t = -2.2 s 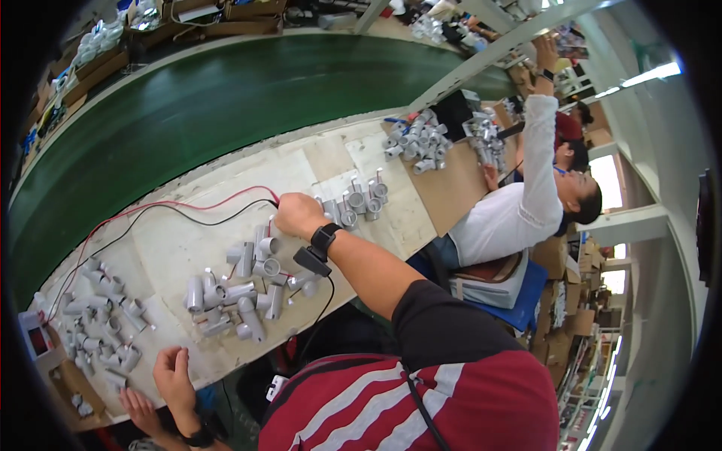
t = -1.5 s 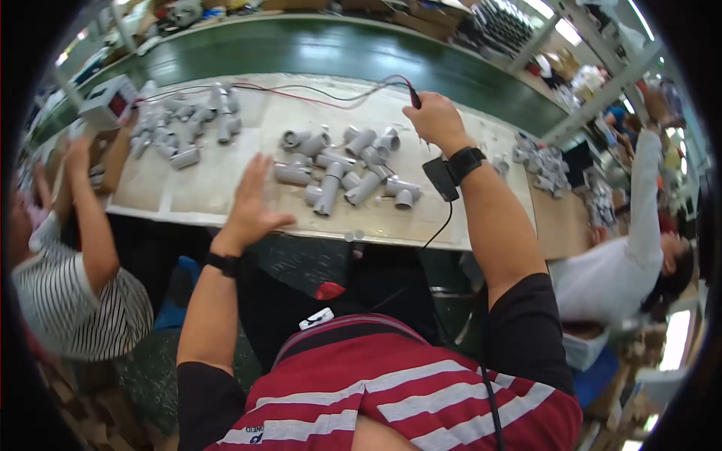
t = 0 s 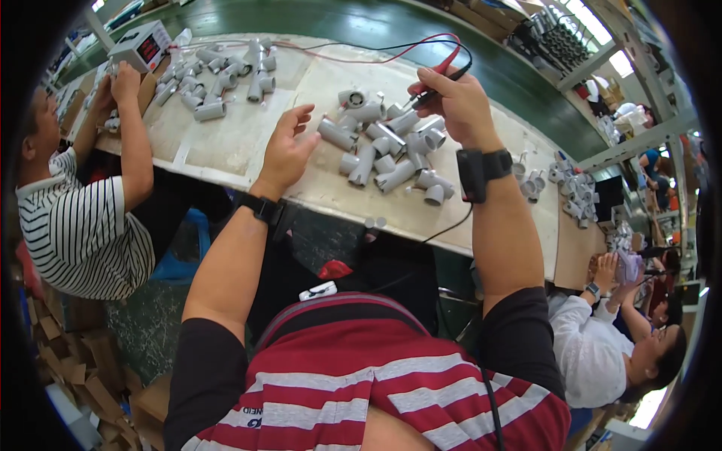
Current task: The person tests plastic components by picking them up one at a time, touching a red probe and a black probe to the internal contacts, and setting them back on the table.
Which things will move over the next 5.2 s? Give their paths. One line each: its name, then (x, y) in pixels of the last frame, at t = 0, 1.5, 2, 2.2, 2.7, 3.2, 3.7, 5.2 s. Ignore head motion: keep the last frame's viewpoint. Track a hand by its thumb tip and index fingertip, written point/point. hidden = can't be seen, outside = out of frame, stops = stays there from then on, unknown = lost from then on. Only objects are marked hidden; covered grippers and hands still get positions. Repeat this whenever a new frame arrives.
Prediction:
red and black test probes: (435, 86) (318, 157) (326, 136) (320, 133) (314, 137) stops
gray plastic T-shaped housing: (337, 133) (264, 141) (273, 151) (273, 151) (275, 153) (276, 155) hidden (266, 151)
left hand: (322, 142)/(314, 110) (273, 149)/(264, 131) (282, 172)/(271, 138) stops
right hand: (421, 73)/(417, 82) (297, 167)/(307, 164) (307, 133)/(309, 140) (300, 130)/(303, 137) (298, 136)/(301, 140) stops

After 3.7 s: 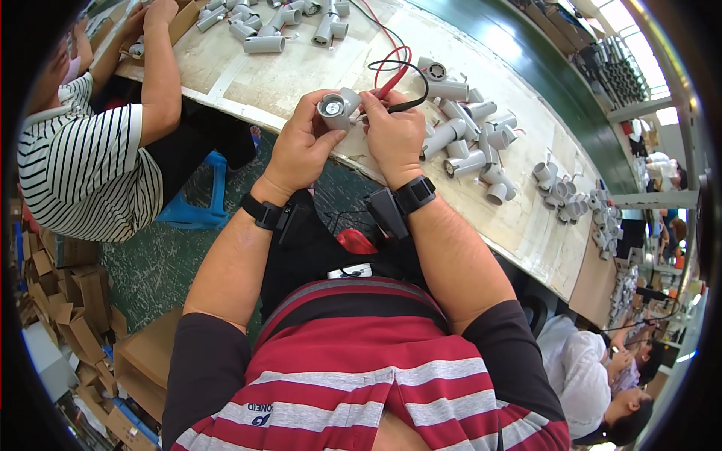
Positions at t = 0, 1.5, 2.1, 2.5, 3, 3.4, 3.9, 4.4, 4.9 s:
red and black test probes: (384, 100) (380, 99) (505, 70) (500, 88) (403, 120) (380, 129) (371, 129) (367, 126) (363, 131)
gray plastic T-shaped housing: hidden (334, 103) (294, 37) (293, 44) stops
gray plastic T-shaped housing: (441, 138) (441, 138) (441, 138) (431, 130) (338, 161) (323, 165) (321, 165) (321, 170) (321, 172)
right hand: (366, 94)/(364, 98) (363, 92)/(364, 97) (494, 48)/(486, 54) (486, 74)/(479, 78) (383, 114)/(380, 115) (359, 127)/(358, 129) (350, 129)/(351, 132) (346, 127)/(349, 133) (344, 133)/(349, 136)

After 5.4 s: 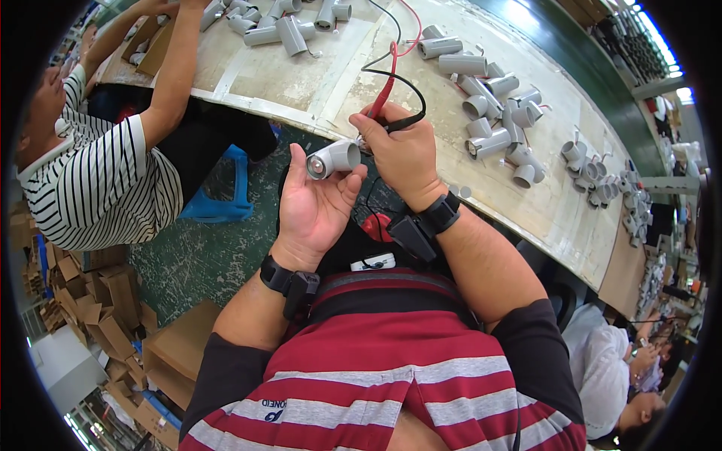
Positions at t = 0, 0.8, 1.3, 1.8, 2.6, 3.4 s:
red and black test probes: (377, 116) (377, 114) (449, 68) (539, 53) (538, 58) (416, 89)
gray plastic T-shaped housing: (333, 159) (329, 153) (296, 85) outside outside outside
gray plastic T-shaped housing: (440, 46) (440, 46) (440, 46) (440, 46) hidden (365, 96)
left hand: (288, 144)/(343, 143) (286, 139)/(340, 139) (278, 74)/(284, 68) (356, 6)/outside (440, 43)/(428, 37) (371, 117)/(371, 75)
right hand: (355, 120)/(361, 120) (355, 116)/(362, 118) (423, 63)/(419, 67) (523, 34)/(514, 39) (521, 39)/(510, 45) (394, 85)/(393, 91)

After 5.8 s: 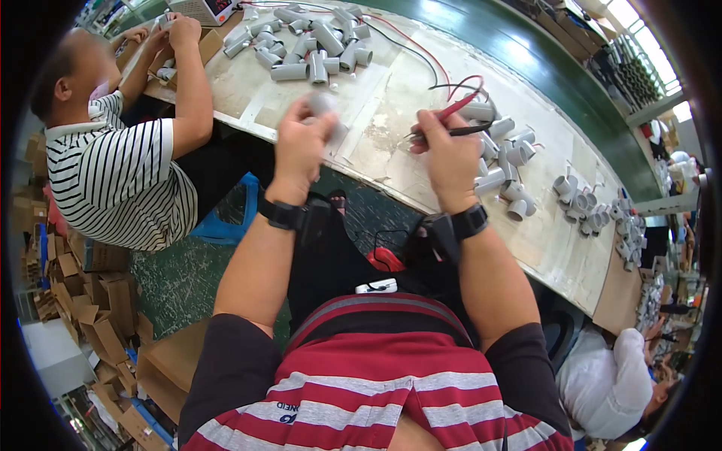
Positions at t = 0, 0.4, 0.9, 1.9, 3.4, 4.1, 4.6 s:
red and black test probes: (443, 123) (528, 86) (520, 81) (444, 135) (428, 122) (440, 141) (441, 141)
gray plastic T-shaped housing: (323, 113) (275, 89) stops
gray plastic T-shaped housing: (489, 180) (489, 180) (490, 174) (405, 155) (410, 160) (397, 169) (390, 174)
left hand: (332, 117)/(320, 97) (273, 78)/(262, 76) (483, 193)/(487, 166) (390, 174)/(402, 168) (397, 181)/(405, 178) (390, 187)/(412, 162) (384, 203)/(375, 139)
right hand: (414, 113)/(411, 119) (515, 71)/(509, 75) (500, 74)/(498, 81) (428, 126)/(425, 133) (411, 124)/(421, 133) (421, 136)/(424, 140) (423, 137)/(425, 141)

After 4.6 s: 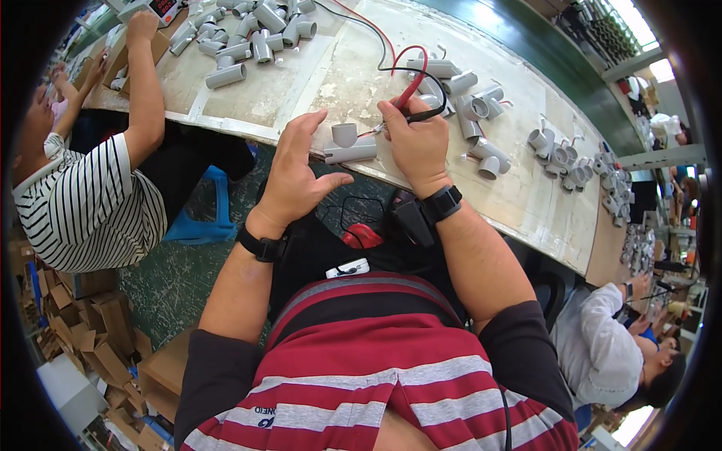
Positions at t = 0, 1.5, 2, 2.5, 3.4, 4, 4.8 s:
red and black test probes: (403, 107) (410, 111) (410, 112) (411, 118) (485, 84) (468, 81) (385, 104)
gray plastic T-shaped housing: (350, 148) (351, 148) (351, 145) (345, 143) (263, 81) stops
gray plastic T-shaped housing: (438, 99) (438, 99) (438, 99) (438, 99) (438, 99) (373, 129) (352, 149)
left hand: (348, 178)/(329, 113) (359, 162)/(346, 124) (361, 159)/(348, 122) (357, 161)/(344, 122) (349, 96)/(350, 67) (371, 147)/(381, 113) (320, 165)/(356, 144)
right hand: (382, 105)/(386, 108) (388, 105)/(391, 109) (387, 107)/(390, 111) (389, 112)/(390, 119) (467, 68)/(461, 75) (450, 68)/(444, 75) (365, 101)/(366, 110)

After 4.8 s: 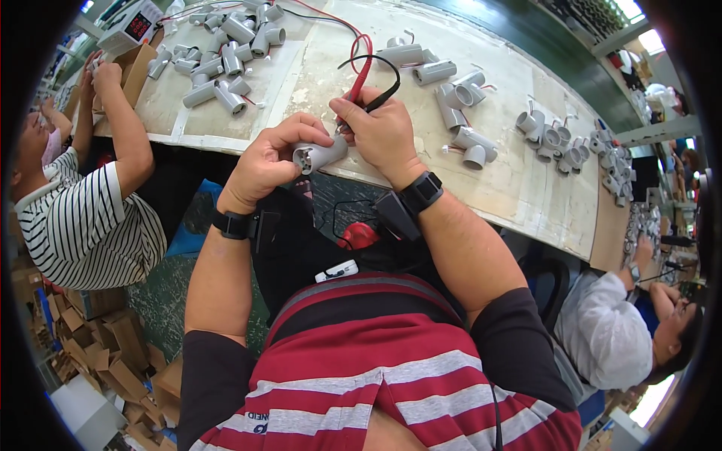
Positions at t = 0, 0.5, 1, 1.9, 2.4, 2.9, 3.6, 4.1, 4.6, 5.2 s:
red and black test probes: (357, 103) (353, 98) (348, 95) (352, 96) hidden hidden (374, 45) (420, 9) (383, 76) (362, 97)
gray plastic T-shaped housing: (319, 153) (318, 155) (306, 145) (302, 145) (301, 145) (300, 145) (278, 82) (262, 72) stops
gray plastic T-shaped housing: (399, 54) (399, 54) (399, 54) (399, 54) (399, 54) (399, 54) (401, 56) (402, 57) (322, 133) (326, 139)
left hand: (295, 172)/(329, 147) (291, 171)/(325, 153) (280, 153)/(311, 145) (279, 154)/(309, 145) (279, 154)/(309, 145) (279, 153)/(309, 145) (274, 94)/(290, 83) (388, 68)/(395, 45) (319, 138)/(322, 111) (324, 151)/(333, 123)

